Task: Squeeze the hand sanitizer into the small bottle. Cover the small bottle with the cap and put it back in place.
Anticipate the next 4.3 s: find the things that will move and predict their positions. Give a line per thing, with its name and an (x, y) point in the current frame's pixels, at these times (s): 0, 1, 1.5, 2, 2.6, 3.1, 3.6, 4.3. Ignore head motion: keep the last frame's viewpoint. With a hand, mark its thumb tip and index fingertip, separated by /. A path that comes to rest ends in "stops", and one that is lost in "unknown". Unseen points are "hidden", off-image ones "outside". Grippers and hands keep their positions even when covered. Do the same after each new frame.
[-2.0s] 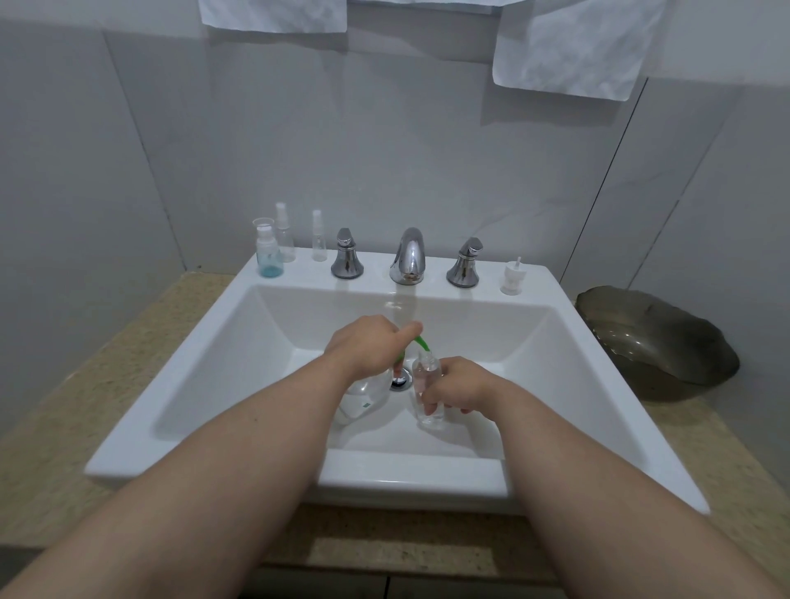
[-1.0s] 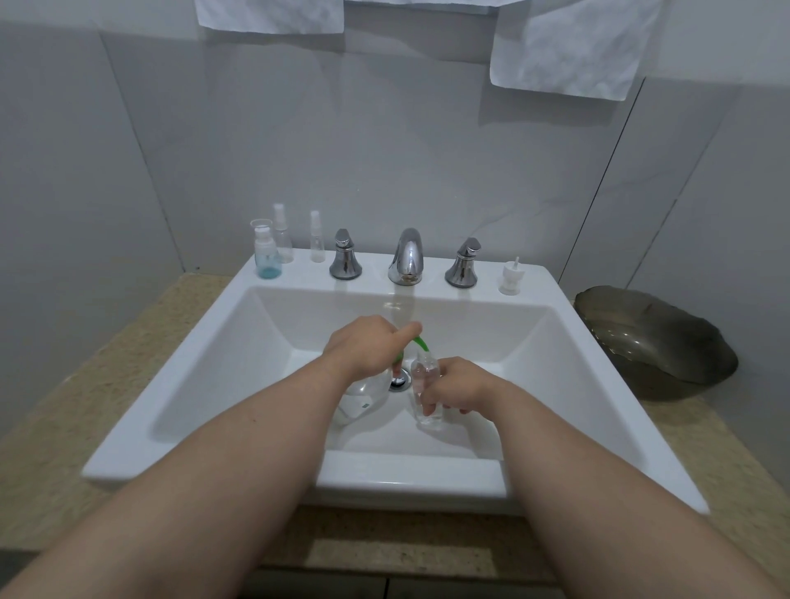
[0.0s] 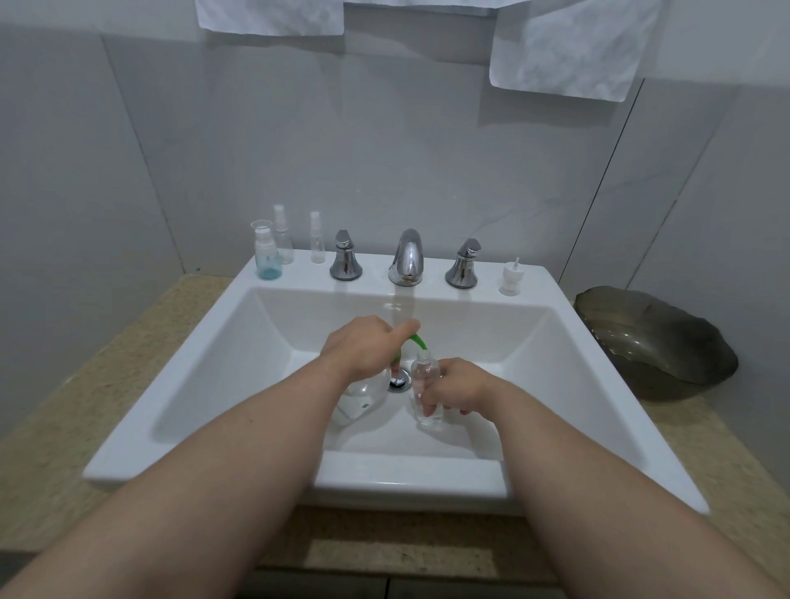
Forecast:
hand sanitizer bottle with green pump: (364, 392) (366, 392) (364, 392) (366, 391) (366, 391) (365, 392) (364, 392) (353, 364)
small clear bottle: (426, 392) (427, 392) (426, 392) (426, 390) (426, 391) (427, 391) (427, 391) (440, 367)
left hand: (414, 318)/(392, 364) (410, 322)/(393, 366) (405, 325)/(391, 363) (412, 321)/(392, 365) (408, 323)/(393, 365) (410, 322)/(391, 365) (405, 319)/(389, 364) (369, 339)/(354, 327)
right hand: (428, 409)/(422, 396) (428, 408)/(421, 397) (428, 410)/(421, 398) (428, 409)/(423, 397) (428, 409)/(420, 396) (428, 410)/(424, 395) (427, 410)/(423, 395) (437, 379)/(434, 374)

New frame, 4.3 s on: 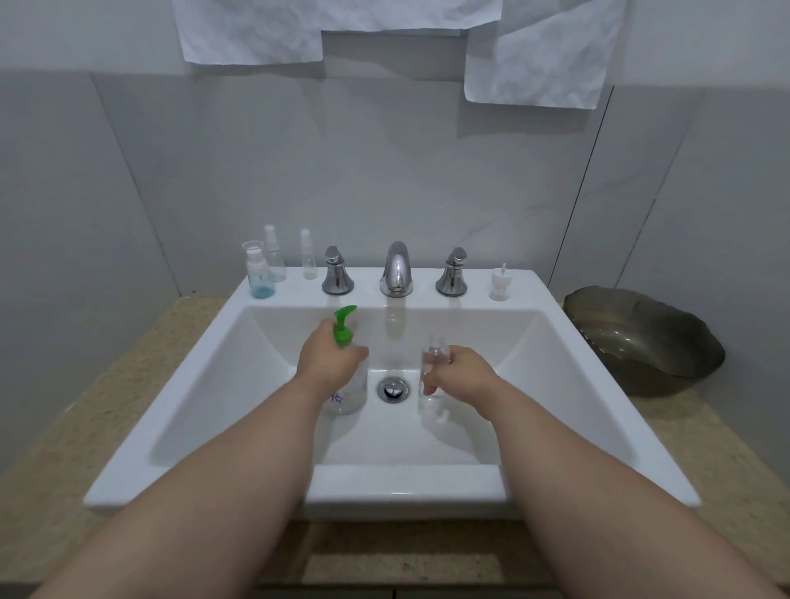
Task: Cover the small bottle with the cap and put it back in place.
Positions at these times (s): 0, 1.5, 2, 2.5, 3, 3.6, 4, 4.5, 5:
hand sanitizer bottle with green pump: (347, 377) hidden (338, 361) stops
small clear bottle: (434, 374) (487, 353) (472, 379) (459, 379) (447, 375) stops
white pump cap of the clear bottle: (500, 284) (520, 224) (468, 330) (443, 334) (442, 333) (434, 333) stops
left hand: (363, 351)/(348, 340) (528, 236)/(524, 222) (470, 339)/(466, 319) (448, 328)/(441, 313) (457, 337)/(456, 320) (450, 351)/(449, 321) (454, 353)/(425, 337) (450, 347)/(436, 315) (456, 347)/(434, 307)
right hand: (431, 386)/(429, 382) (479, 357)/(485, 352) (457, 382)/(463, 372) (453, 391)/(455, 378) (447, 396)/(441, 385) (448, 390)/(440, 384) (445, 399)/(436, 381) (446, 396)/(439, 381) (447, 391)/(440, 385)

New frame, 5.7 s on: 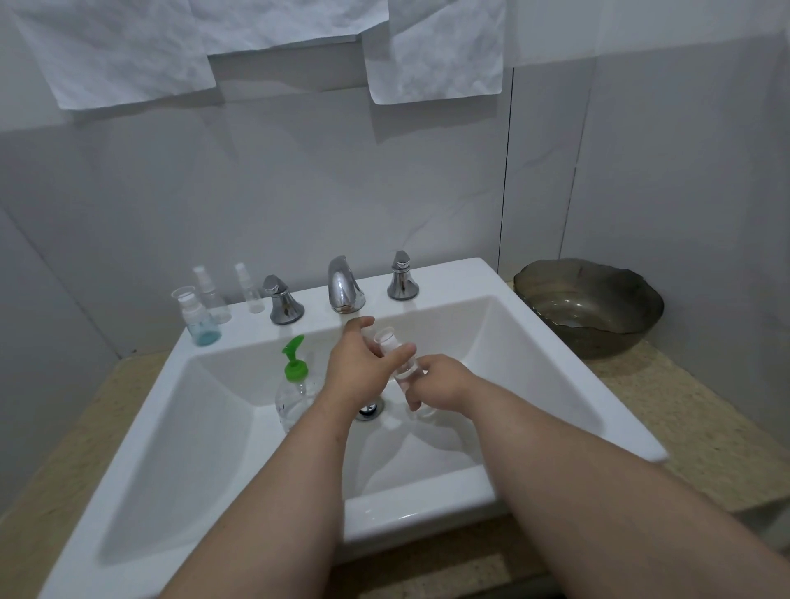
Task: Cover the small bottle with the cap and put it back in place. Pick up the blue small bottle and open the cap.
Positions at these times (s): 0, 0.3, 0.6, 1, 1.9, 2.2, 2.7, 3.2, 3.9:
small clear bottle: (415, 385) (415, 386) (414, 386) (414, 387) (395, 376) (397, 378) (398, 387) (474, 286) (601, 303)
white pump cap of the clear bottle: (390, 343) (393, 340) (394, 342) (392, 341) (360, 350) (360, 351) (381, 342) (486, 235) (614, 260)
left hand: (412, 345)/(374, 317) (409, 344)/(376, 313) (404, 346)/(381, 317) (407, 347)/(376, 316) (391, 330)/(357, 341) (389, 340)/(362, 342) (396, 340)/(376, 321) (405, 328)/(403, 334) (426, 346)/(422, 365)
right hand: (415, 395)/(409, 394) (414, 396)/(407, 391) (414, 399)/(410, 393) (412, 396)/(408, 392) (390, 398)/(405, 379) (390, 400)/(404, 383) (385, 402)/(398, 399) (458, 280)/(489, 257) (599, 285)/(623, 263)

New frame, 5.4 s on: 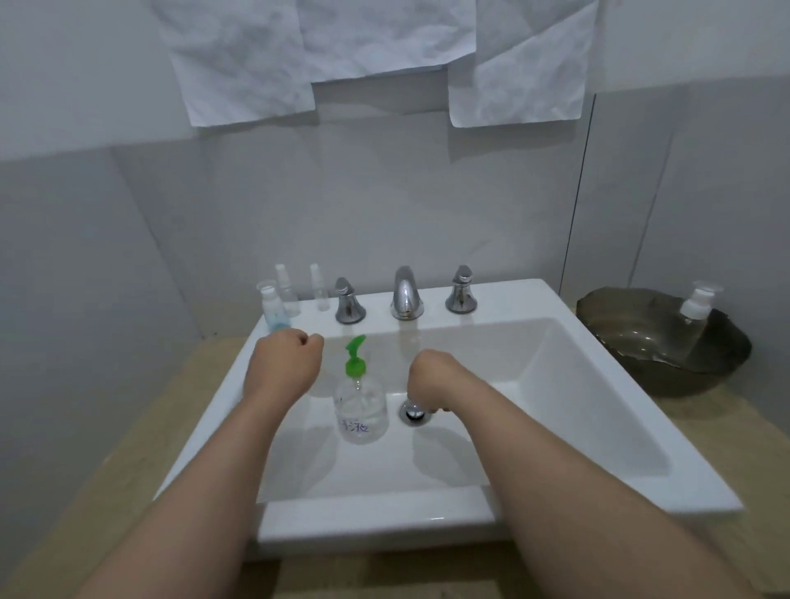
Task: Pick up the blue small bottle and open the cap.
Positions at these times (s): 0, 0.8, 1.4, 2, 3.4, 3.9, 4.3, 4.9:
small blue bottle: (278, 319) (273, 321) (378, 380) (437, 395) (417, 375) (428, 365) (420, 356) (409, 364)
white pump cap of the blue bottle: (269, 294) (266, 296) (401, 362) (465, 398) (483, 369) (503, 299) (499, 294) (499, 294)
left hand: (306, 339)/(303, 366) (285, 313)/(270, 319) (387, 375)/(374, 342) (437, 408)/(428, 384) (405, 354)/(407, 374) (427, 368)/(416, 362) (423, 366)/(416, 351) (420, 376)/(402, 366)
right hand: (426, 384)/(426, 393) (427, 373)/(412, 377) (451, 364)/(435, 381) (448, 380)/(455, 400) (467, 369)/(481, 356) (500, 306)/(512, 287) (506, 304)/(520, 283) (457, 371)/(456, 362)

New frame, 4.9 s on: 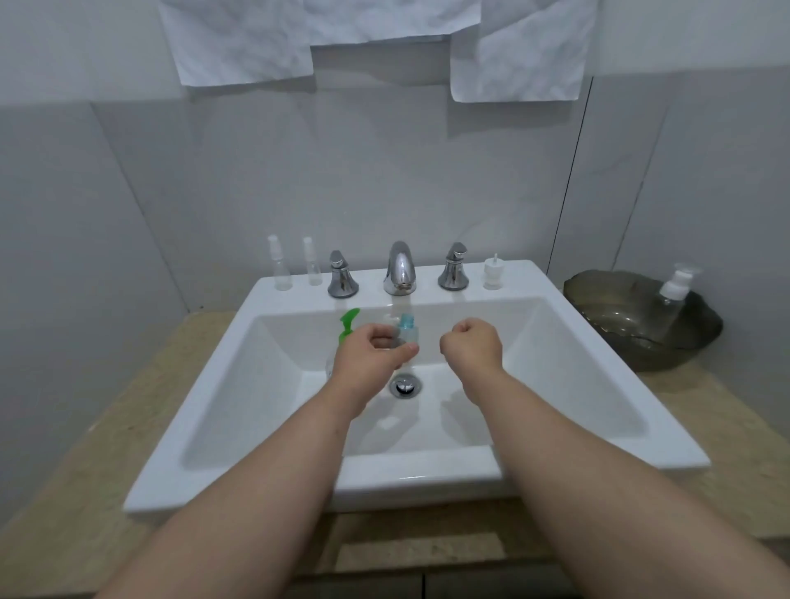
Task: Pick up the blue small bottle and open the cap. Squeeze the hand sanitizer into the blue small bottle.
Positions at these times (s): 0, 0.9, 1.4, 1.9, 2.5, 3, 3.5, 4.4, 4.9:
hand sanitizer bottle with green pump: (338, 358) (360, 372) (361, 368) (362, 382) (369, 388) (365, 397) (358, 392) (366, 393) (367, 393)
small blue bottle: (405, 336) (448, 347) (447, 349) (433, 355) (426, 355) stops
left hand: (416, 348)/(398, 338) (343, 343)/(339, 335) (346, 309)/(358, 324) (356, 316)/(365, 335) (376, 313)/(383, 360) (393, 317)/(374, 372) (385, 314)/(387, 372) (399, 319)/(387, 358) (400, 321)/(390, 355)
right hand: (451, 344)/(450, 335) (433, 344)/(449, 345) (441, 335)/(446, 346) (444, 354)/(427, 365) (441, 355)/(425, 368) (443, 358)/(425, 371) stops

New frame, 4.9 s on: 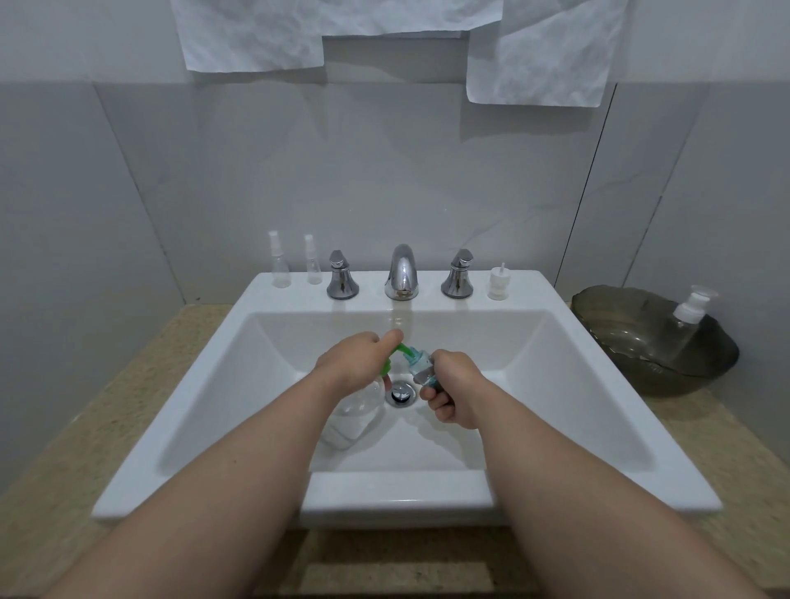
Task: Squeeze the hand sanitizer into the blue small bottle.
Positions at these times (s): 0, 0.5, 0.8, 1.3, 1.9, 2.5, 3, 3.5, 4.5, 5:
left hand: (398, 329)/(386, 362) (400, 340)/(383, 353) (403, 322)/(391, 359) (400, 335)/(391, 359) (403, 328)/(383, 357) (402, 334)/(385, 356) (400, 345)/(389, 353) (405, 330)/(384, 356) (403, 337)/(386, 355) (401, 331)/(380, 354)

